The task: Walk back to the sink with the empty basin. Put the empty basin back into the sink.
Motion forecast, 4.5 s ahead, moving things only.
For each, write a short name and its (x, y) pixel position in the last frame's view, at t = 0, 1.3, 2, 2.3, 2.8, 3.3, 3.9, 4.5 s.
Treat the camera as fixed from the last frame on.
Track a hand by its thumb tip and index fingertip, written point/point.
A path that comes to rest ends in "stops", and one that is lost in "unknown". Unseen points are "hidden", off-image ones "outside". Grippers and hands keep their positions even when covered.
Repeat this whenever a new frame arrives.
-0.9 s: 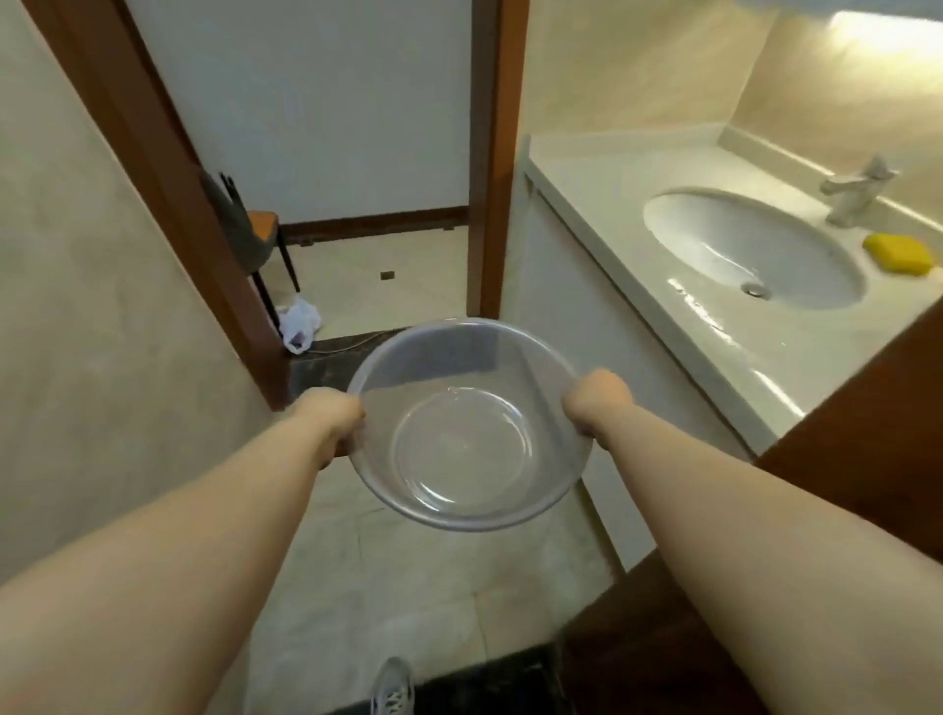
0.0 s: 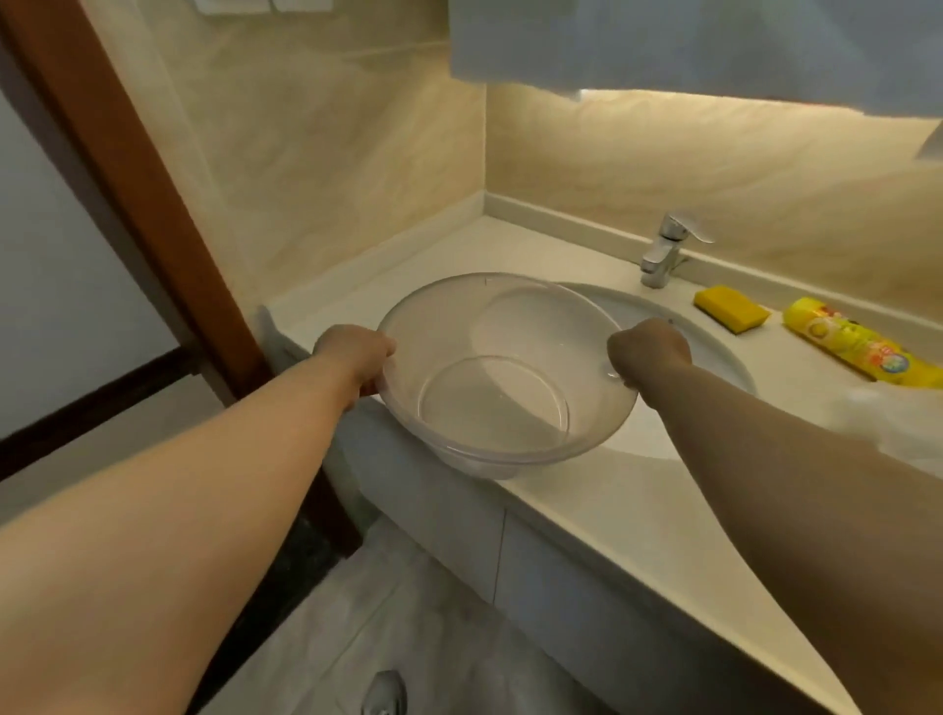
clear plastic basin: (504, 374) (606, 361) stops
left hand: (389, 349)/(389, 349) (539, 329)/(553, 323) (540, 322)/(548, 312) (543, 321)/(558, 314) (537, 332)/(557, 320) (537, 332)/(555, 320) (538, 331)/(561, 320) (543, 324)/(544, 307)
right hand: (627, 350)/(623, 360) (694, 384)/(686, 385) (691, 388)/(686, 385) (686, 406)/(693, 398) (704, 397)/(706, 380) (702, 398)/(696, 382) (703, 397)/(703, 382) (692, 392)/(715, 378)

